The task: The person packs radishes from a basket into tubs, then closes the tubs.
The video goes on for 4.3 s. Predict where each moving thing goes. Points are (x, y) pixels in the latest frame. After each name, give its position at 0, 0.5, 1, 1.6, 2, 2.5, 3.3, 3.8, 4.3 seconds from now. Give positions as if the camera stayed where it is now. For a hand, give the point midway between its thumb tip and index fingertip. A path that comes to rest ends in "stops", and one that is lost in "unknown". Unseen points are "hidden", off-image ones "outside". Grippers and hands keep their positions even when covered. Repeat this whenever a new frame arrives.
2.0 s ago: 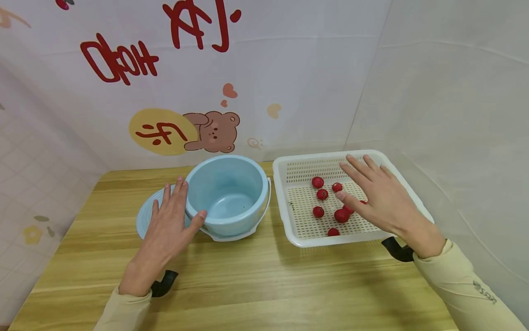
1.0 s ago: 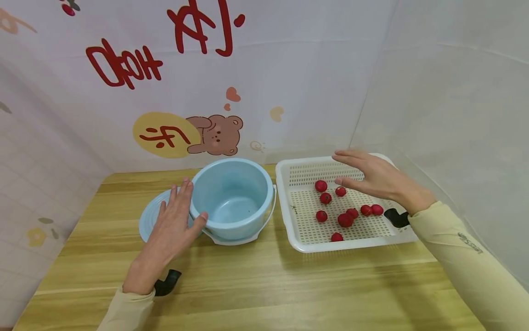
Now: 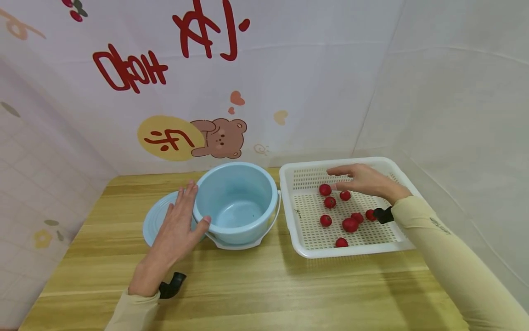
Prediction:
red radish: (325, 189) (325, 189) (325, 189) (323, 193) (323, 194) (322, 196) (320, 185) (316, 176) (310, 173)
right hand: (332, 181) (327, 185) (326, 191) (327, 194) (325, 194) (322, 197) (323, 184) (321, 174) (315, 172)

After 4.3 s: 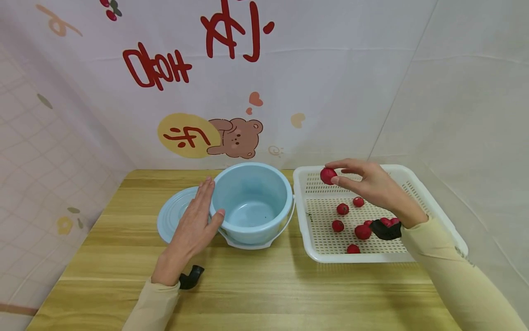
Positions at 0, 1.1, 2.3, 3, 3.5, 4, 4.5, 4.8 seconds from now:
red radish: (328, 176) (288, 192) (262, 204) (241, 218) stops
right hand: (332, 175) (290, 192) (260, 206) (272, 208) (327, 217) (348, 223) (350, 232) (350, 237)

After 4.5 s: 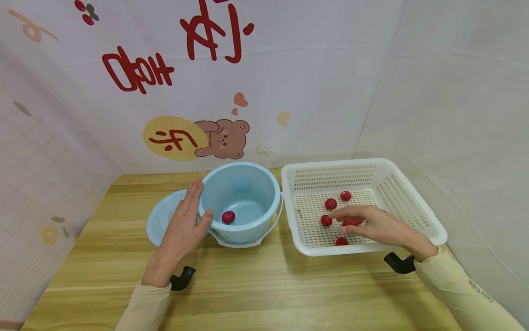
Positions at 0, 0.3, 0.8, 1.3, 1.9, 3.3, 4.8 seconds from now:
red radish: (341, 242) (341, 242) (341, 242) (341, 242) (342, 241) (338, 213) (267, 189)
right hand: (336, 226) (336, 231) (337, 238) (340, 242) (343, 243) (345, 214) (269, 192)

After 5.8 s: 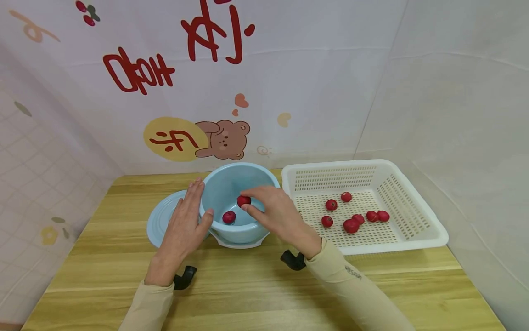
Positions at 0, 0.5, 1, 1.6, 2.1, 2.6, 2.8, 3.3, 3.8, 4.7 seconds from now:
red radish: (346, 197) (346, 197) (346, 197) (346, 197) (346, 197) (346, 197) (346, 197) (346, 197) (345, 196) (346, 184)
right hand: (241, 203) (252, 203) (299, 190) (332, 179) (340, 182) (340, 187) (342, 190) (342, 195) (344, 199) (346, 185)

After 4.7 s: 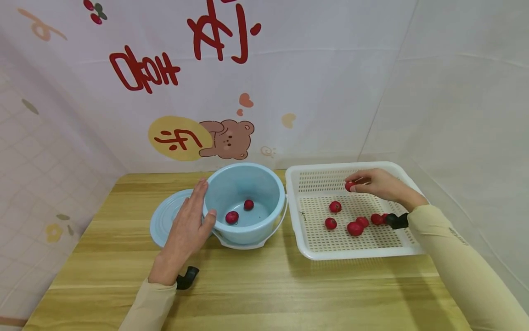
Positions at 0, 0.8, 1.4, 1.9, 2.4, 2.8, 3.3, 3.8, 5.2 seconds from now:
red radish: (350, 186) (342, 179) (310, 180) (279, 186) (258, 197) (251, 206) (253, 223) hidden hidden
right hand: (351, 187) (343, 180) (311, 180) (278, 186) (256, 199) (248, 209) (249, 211) (282, 197) (338, 185)

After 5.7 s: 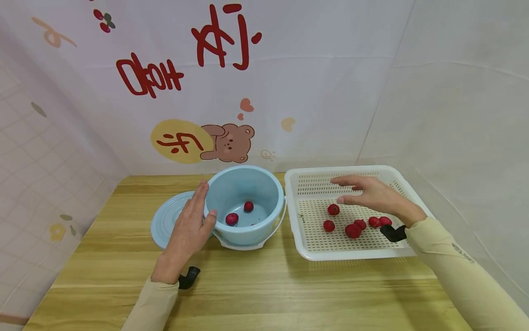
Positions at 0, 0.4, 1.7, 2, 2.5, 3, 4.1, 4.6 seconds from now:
red radish: (333, 210) (333, 210) (333, 210) (333, 210) (333, 209) (333, 197) (334, 188) (326, 188)
right hand: (337, 192) (335, 197) (332, 212) (332, 213) (333, 211) (334, 199) (336, 189) (329, 190)

